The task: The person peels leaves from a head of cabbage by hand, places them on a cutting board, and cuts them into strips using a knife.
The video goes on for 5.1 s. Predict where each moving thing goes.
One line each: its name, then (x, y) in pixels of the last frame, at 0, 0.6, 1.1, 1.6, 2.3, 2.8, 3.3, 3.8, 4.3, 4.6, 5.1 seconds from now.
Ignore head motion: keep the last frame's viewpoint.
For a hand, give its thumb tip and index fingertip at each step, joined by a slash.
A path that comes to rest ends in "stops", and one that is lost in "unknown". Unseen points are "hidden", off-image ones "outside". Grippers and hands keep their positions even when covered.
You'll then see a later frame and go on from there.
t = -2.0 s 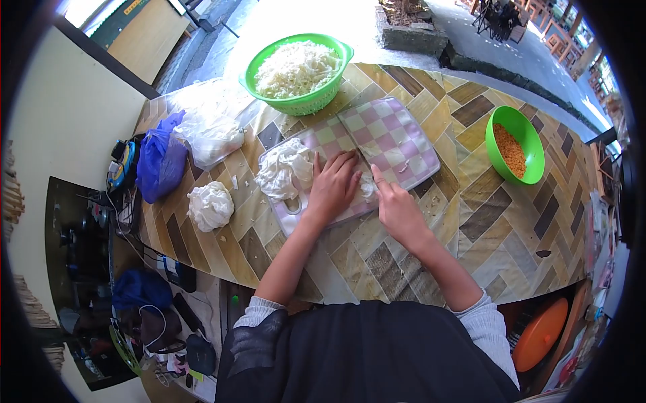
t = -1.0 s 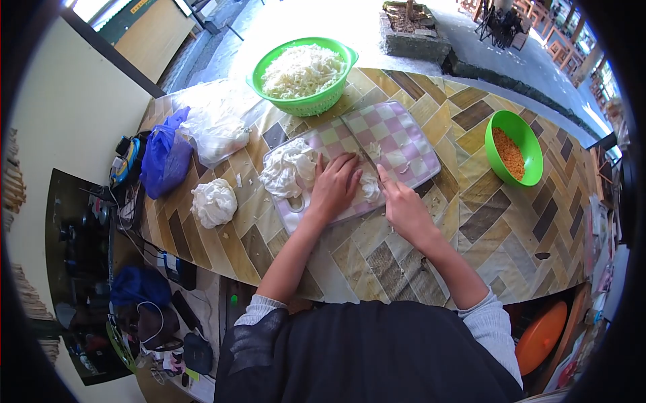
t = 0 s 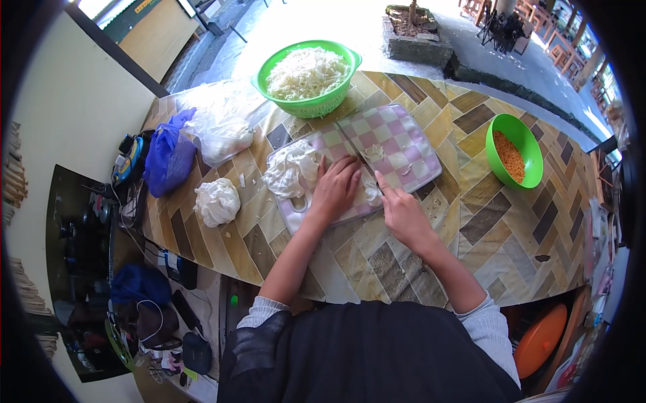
long kitchen knife: (370, 169) (388, 179) (402, 174) (402, 168) (404, 166) (401, 172) (397, 175) (383, 179) (382, 172) (378, 178) (379, 171)
white cabbage leaf piece: (367, 188) (373, 191) (371, 193) (345, 157) (353, 134) (376, 167) (373, 172) (372, 175) stops
left hand: (359, 173)/(359, 163) (368, 173)/(364, 159) (374, 189)/(359, 180) (354, 163)/(343, 151) (358, 140)/(352, 126) (374, 174)/(373, 166) (370, 183)/(373, 175) stops
right hand: (384, 199)/(378, 171) (409, 210)/(398, 180) (416, 198)/(411, 172) (417, 188)/(411, 161) (418, 188)/(412, 162) (415, 192)/(408, 166) (412, 196)/(408, 167) (402, 214)/(392, 180) (394, 198)/(389, 170) (392, 215)/(386, 181) (391, 202)/(386, 169)

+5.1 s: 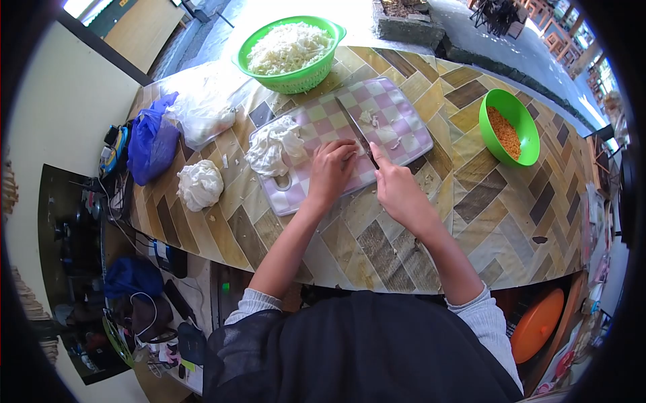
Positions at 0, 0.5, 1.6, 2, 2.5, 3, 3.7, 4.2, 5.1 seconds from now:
long kitchen knife: (365, 144) (361, 149) (360, 151) (362, 144) (355, 142) (356, 152) (351, 148) (354, 154) (350, 143)
left hand: (356, 156)/(355, 148) (354, 158)/(353, 150) (351, 157)/(353, 149) (351, 158)/(351, 151) (348, 159)/(351, 149) (350, 157)/(349, 148) (348, 157)/(349, 149) (346, 159)/(347, 153) (345, 158)/(343, 154)
right hand: (379, 176)/(373, 143) (371, 184)/(369, 149) (372, 191)/(368, 155) (372, 171)/(368, 140) (366, 172)/(361, 140) (368, 190)/(363, 157) (365, 184)/(361, 151) (366, 192)/(363, 159) (358, 170)/(355, 141)

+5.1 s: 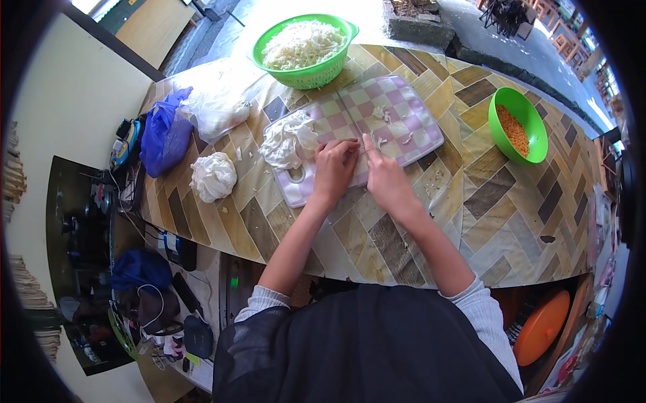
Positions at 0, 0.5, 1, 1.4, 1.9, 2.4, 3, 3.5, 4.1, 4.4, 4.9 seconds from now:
right hand: (371, 164)/(368, 135) (372, 185)/(370, 151) (374, 176)/(373, 148) (371, 174)/(364, 141) (374, 181)/(372, 149) (374, 168)/(371, 139) (370, 167)/(367, 136) (368, 179)/(365, 149) (366, 180)/(363, 149) (371, 165)/(366, 136) (363, 170)/(359, 140)

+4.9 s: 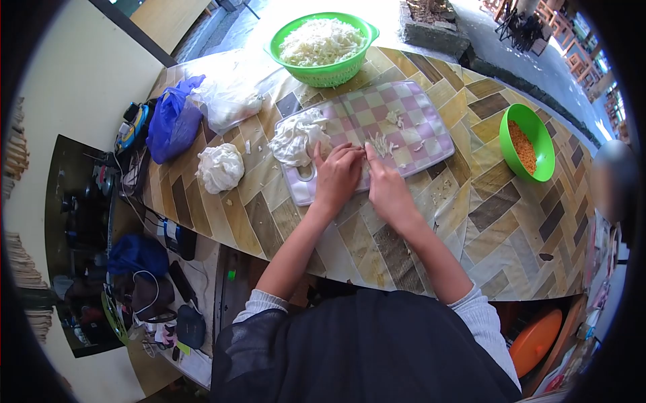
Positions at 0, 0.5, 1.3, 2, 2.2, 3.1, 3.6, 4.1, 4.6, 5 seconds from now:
long kitchen knife: (365, 145) (366, 153) (366, 154) (363, 157) (357, 149) (415, 146) (398, 143) (395, 147) (398, 147) (401, 149)
small white cabbage leaf piece: hidden hidden hidden hidden hidden hidden (317, 129) (320, 123) (323, 122) (337, 134)
left hand: (362, 161)/(361, 154) (361, 175)/(360, 153) (360, 181)/(360, 155) (357, 178)/(357, 158) (357, 177)/(355, 157) (373, 129)/(367, 125) (310, 122)/(298, 111) (319, 127)/(317, 118) (325, 124)/(319, 118) (358, 145)/(355, 144)
right hand: (373, 174)/(371, 144) (377, 188)/(376, 157) (374, 189)/(374, 158) (373, 197)/(370, 161) (370, 189)/(362, 152) (434, 170)/(427, 139) (418, 165)/(411, 143) (415, 168)/(408, 147) (420, 173)/(414, 153) (420, 174)/(415, 154)

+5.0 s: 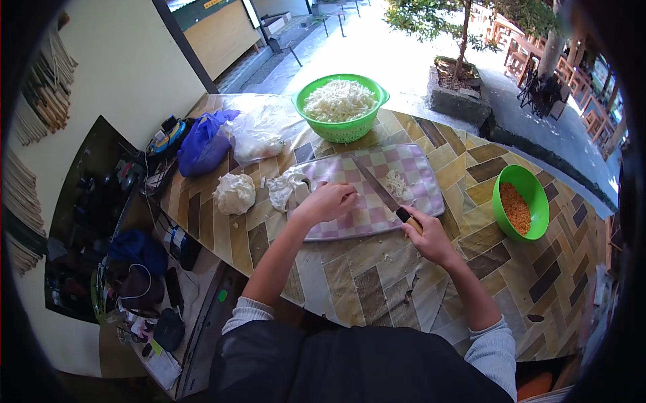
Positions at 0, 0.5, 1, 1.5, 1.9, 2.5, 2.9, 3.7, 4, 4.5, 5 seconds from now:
long kitchen knife: (391, 203) (395, 201) (373, 205) (368, 196) (366, 199) (362, 194) (361, 197) (361, 195) (359, 197) (359, 201) (381, 196)
small white cabbage leaf piece: (338, 184) (350, 201) (358, 198) (360, 199) (361, 199) (355, 200) (355, 200) (355, 198) (354, 200) (355, 199) (349, 202)
left hand: (354, 196)/(352, 195) (353, 204)/(352, 196) (354, 204)/(356, 201) (355, 204)/(357, 198) (357, 203)/(358, 198) (356, 204)/(355, 197) (353, 205)/(354, 198) (351, 203)/(353, 198) (352, 205)/(354, 199) (349, 212)/(354, 202) (348, 210)/(350, 199)
right hand: (404, 226)/(403, 209) (404, 223)/(406, 207) (386, 228)/(382, 202) (376, 214)/(374, 190) (376, 229)/(373, 200) (372, 216)/(374, 192) (366, 224)/(368, 200) (362, 221)/(366, 196) (364, 220)/(370, 197) (365, 233)/(365, 201) (384, 216)/(390, 199)

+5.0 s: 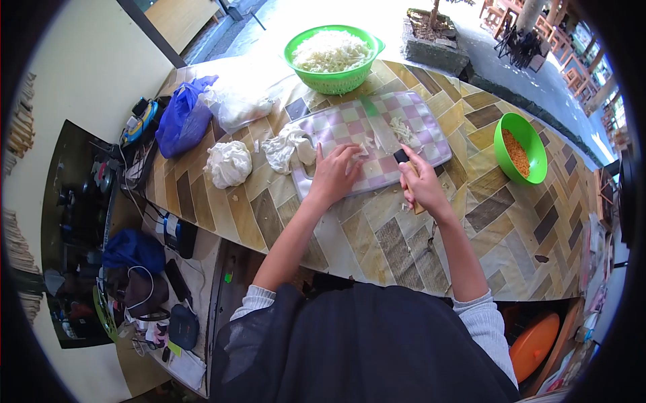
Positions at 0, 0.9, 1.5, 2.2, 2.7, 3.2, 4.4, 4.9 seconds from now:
long kitchen knife: (393, 144) (406, 128) (387, 121) (380, 136) (380, 135) (383, 132) (390, 130) (384, 135)
small white cabbage leaf piece: (359, 154) (380, 136) (382, 130) (389, 133) (386, 133) (387, 131) (395, 148) (391, 138)
left hand: (359, 162)/(360, 151) (385, 141)/(380, 131) (383, 133)/(382, 122) (382, 134)/(386, 122) (375, 128)/(383, 126) (379, 129)/(384, 126) (389, 139)/(395, 136) (385, 136)/(390, 132)
right hand: (400, 165)/(400, 147) (413, 151)/(411, 136) (402, 147)/(397, 133) (393, 167)/(400, 133) (392, 166)/(396, 131) (398, 158)/(401, 125) (404, 154)/(405, 132) (399, 158)/(398, 133)

